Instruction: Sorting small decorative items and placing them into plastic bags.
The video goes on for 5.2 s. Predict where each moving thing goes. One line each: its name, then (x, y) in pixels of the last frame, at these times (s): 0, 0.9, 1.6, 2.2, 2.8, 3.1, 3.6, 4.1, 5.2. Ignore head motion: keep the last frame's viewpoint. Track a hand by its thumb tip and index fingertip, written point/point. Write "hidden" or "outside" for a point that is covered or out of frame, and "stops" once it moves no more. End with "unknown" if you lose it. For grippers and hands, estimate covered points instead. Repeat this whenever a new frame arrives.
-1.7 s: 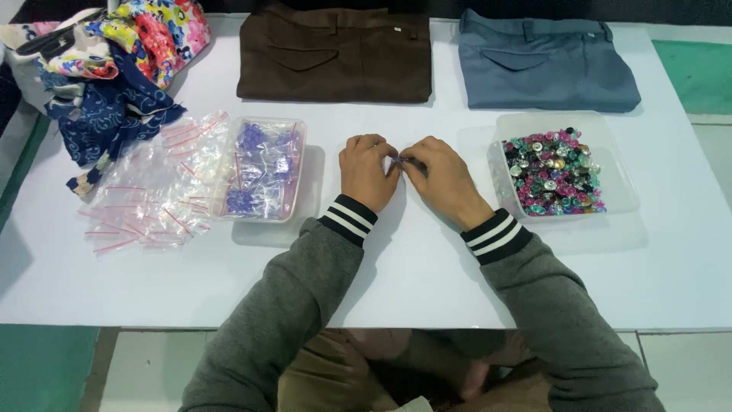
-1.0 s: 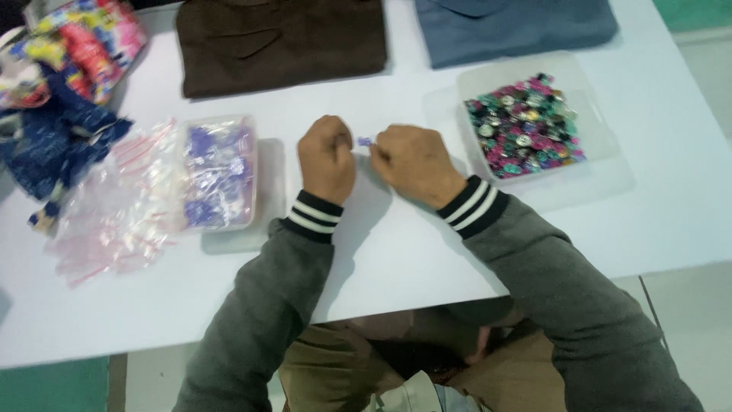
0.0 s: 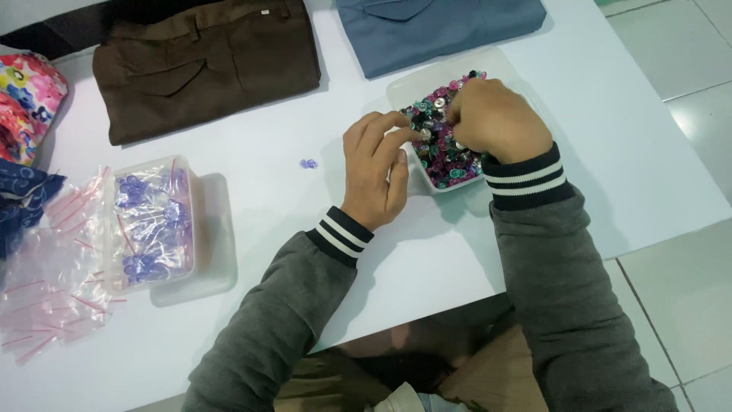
translucent purple button: hidden hidden (429, 78) (432, 88) (425, 101) (419, 93) stops
left hand: (403, 158)/(421, 138) (401, 154)/(415, 142) (432, 108)/(431, 86) (429, 104)/(430, 90) (422, 113)/(426, 100) (421, 104)/(424, 89) (418, 106)/(422, 93) stops
right hand: (473, 132)/(456, 126) (447, 116)/(449, 116) (433, 77)/(450, 95) (437, 73)/(454, 105) (470, 93)/(475, 96) (438, 132)/(437, 138) (444, 105)/(440, 95) (457, 84)/(470, 91) (449, 131)/(440, 118)

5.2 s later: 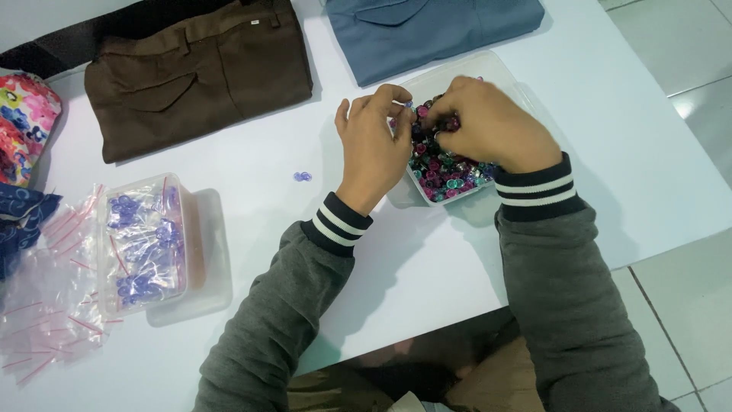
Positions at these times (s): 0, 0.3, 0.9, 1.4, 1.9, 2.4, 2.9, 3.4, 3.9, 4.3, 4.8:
translucent purple button: (408, 104) (408, 104) (412, 108) (405, 101) (408, 105) (408, 107) (407, 108) (408, 108) (407, 106) (380, 109) (325, 190)
translucent purple button: hidden hidden hidden hidden hidden hidden hidden hidden (414, 106) (408, 98) (321, 174)
left hand: (404, 114)/(409, 101) (404, 120)/(409, 102) (407, 123)/(413, 107) (405, 114)/(406, 99) (402, 120)/(408, 104) (403, 120)/(409, 105) (403, 115)/(409, 101) (404, 116)/(409, 102) (404, 116)/(410, 99) (378, 115)/(382, 106) (324, 198)/(322, 188)
right hand: (442, 138)/(433, 125) (458, 127)/(443, 118) (435, 117)/(426, 105) (429, 103)/(426, 94) (447, 119)/(439, 103) (452, 103)/(440, 102) (437, 133)/(429, 117) (433, 132)/(428, 119) (427, 115)/(422, 105) (416, 108)/(412, 96) (324, 180)/(320, 171)

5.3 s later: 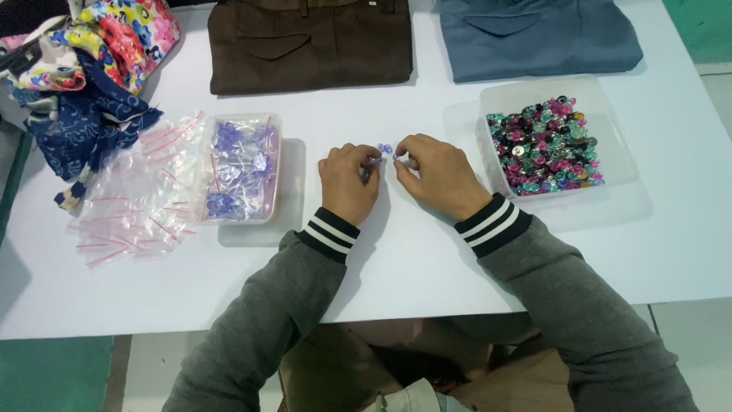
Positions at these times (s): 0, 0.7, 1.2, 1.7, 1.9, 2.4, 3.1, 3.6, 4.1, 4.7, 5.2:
left hand: (373, 169)/(377, 159) (369, 162)/(372, 145) (374, 157)/(378, 150) (373, 158)/(376, 151) (377, 160)/(378, 156) (375, 155)/(378, 148) (381, 139)/(380, 142) (425, 164)/(418, 190) (507, 155)/(521, 125) (510, 148)/(523, 128) (509, 147)/(519, 129)
right hand: (399, 160)/(402, 156) (396, 162)/(397, 152) (394, 163)/(398, 151) (398, 163)/(400, 149) (398, 160)/(401, 152) (412, 152)/(398, 137) (414, 156)/(420, 163) (475, 128)/(518, 168) (583, 132)/(582, 127) (533, 142)/(525, 132) (498, 165)/(509, 128)

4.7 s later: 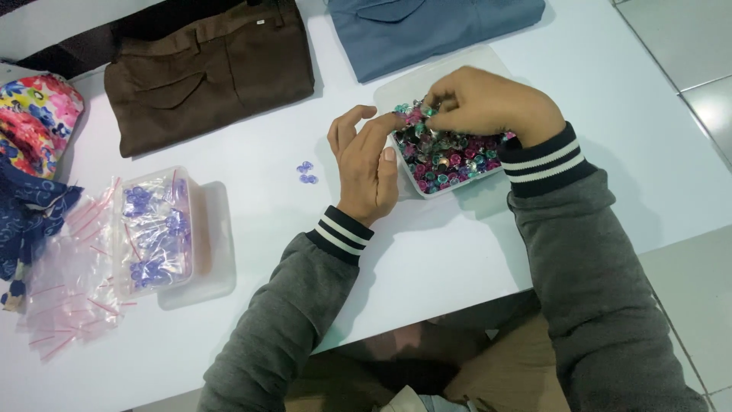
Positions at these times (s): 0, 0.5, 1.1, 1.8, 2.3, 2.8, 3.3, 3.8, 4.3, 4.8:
translucent purple button: hidden hidden hidden hidden hidden hidden (418, 96) (411, 98) (412, 105) (411, 111)
left hand: (390, 148)/(406, 121) (391, 146)/(404, 122) (395, 145)/(408, 133) (390, 144)/(404, 136) (390, 141)/(404, 132) (389, 137)/(398, 123) (418, 108)/(417, 92) (413, 108)/(412, 97) (410, 120)/(408, 110) (409, 120)/(406, 113)
right hand: (438, 124)/(432, 114) (414, 155)/(415, 114) (428, 134)/(424, 116) (428, 142)/(426, 123) (429, 123)/(413, 109) (429, 105)/(432, 100) (418, 94)/(421, 91) (439, 91)/(436, 82) (438, 111)/(437, 89) (439, 113)/(439, 102)

